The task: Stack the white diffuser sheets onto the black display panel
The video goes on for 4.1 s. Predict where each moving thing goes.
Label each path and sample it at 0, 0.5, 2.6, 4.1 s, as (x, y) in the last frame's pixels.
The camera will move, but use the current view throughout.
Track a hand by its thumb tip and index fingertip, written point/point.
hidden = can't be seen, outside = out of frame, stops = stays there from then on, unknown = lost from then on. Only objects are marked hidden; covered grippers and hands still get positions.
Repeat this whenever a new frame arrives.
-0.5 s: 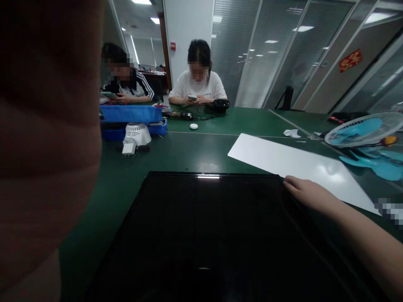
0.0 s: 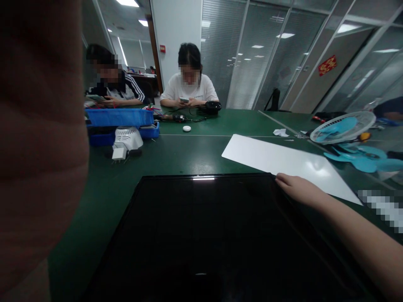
opaque white sheet: (283, 163) (283, 163) (288, 218) (223, 227)

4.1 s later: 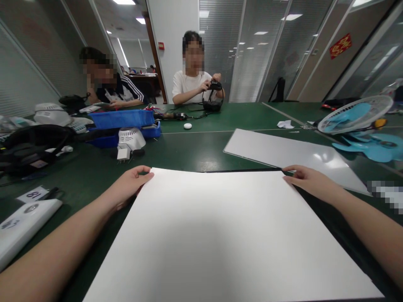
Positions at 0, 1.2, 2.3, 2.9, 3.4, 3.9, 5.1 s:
left hand: (161, 177)/(153, 174) (158, 181)/(152, 177) (144, 172)/(149, 175) (153, 175)/(152, 175) (155, 180)/(155, 174) stops

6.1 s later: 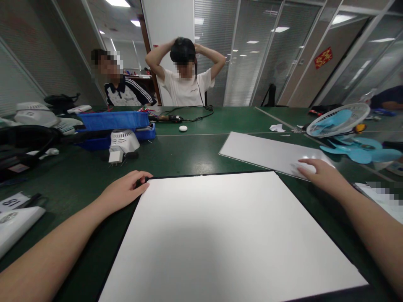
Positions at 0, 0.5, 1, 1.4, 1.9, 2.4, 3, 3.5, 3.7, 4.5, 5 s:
clear acrylic plate: (280, 155) (278, 156) (277, 155) (275, 155) (274, 154) (274, 141) (226, 144) (220, 143) (220, 143) (218, 148) (216, 157)
left hand: (150, 183)/(151, 178) (150, 183)/(151, 177) (164, 168)/(163, 170) (216, 150)/(214, 148) (221, 136)/(218, 138) (217, 124)/(219, 121) (147, 168)/(149, 162) (153, 172)/(149, 173) (151, 171)/(148, 172) (144, 169)/(151, 173) (142, 173)/(150, 177)
right hand: (296, 167)/(297, 162) (298, 166)/(308, 169) (293, 166)/(302, 170) (292, 166)/(299, 166) (292, 165)/(299, 165) (305, 159)/(307, 155) (289, 168)/(285, 162) (283, 167)/(286, 161) (282, 169)/(280, 159) (286, 165)/(285, 167) (287, 167)/(289, 178)

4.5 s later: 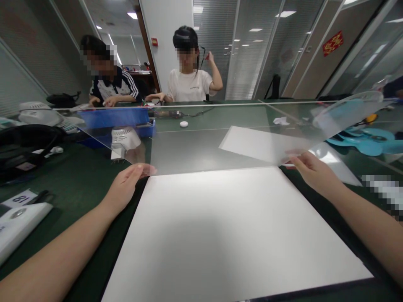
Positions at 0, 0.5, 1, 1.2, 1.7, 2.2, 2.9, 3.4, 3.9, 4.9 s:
clear acrylic plate: (219, 143) (218, 152) (219, 174) (220, 182) (223, 174) (225, 194) (224, 216) (223, 218) stops
left hand: (144, 165)/(152, 169) (143, 169)/(151, 173) (124, 163)/(140, 162) (128, 167)/(141, 159) (139, 164)/(138, 152) (143, 168)/(149, 163) (143, 178)/(141, 189) (144, 182)/(142, 193) (146, 183)/(142, 192) (148, 185)/(141, 193)
right hand: (290, 159)/(289, 161) (291, 161)/(293, 172) unknown

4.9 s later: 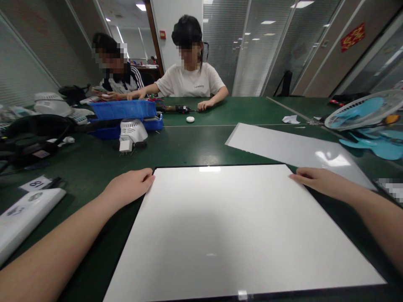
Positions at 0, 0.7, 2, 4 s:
right hand: (288, 175)/(298, 183) (293, 174)/(293, 180) (307, 164)/(322, 163) (305, 161)/(325, 160)

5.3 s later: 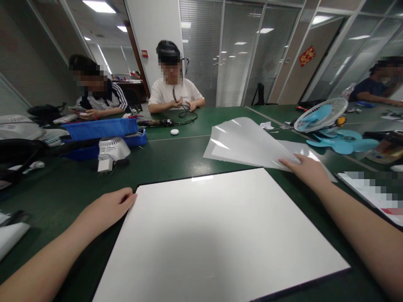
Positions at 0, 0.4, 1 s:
translucent diffuser film: (253, 143) (248, 137) (208, 187)
right hand: (279, 159)/(291, 157) (282, 156)/(290, 152) (269, 174)/(263, 155)

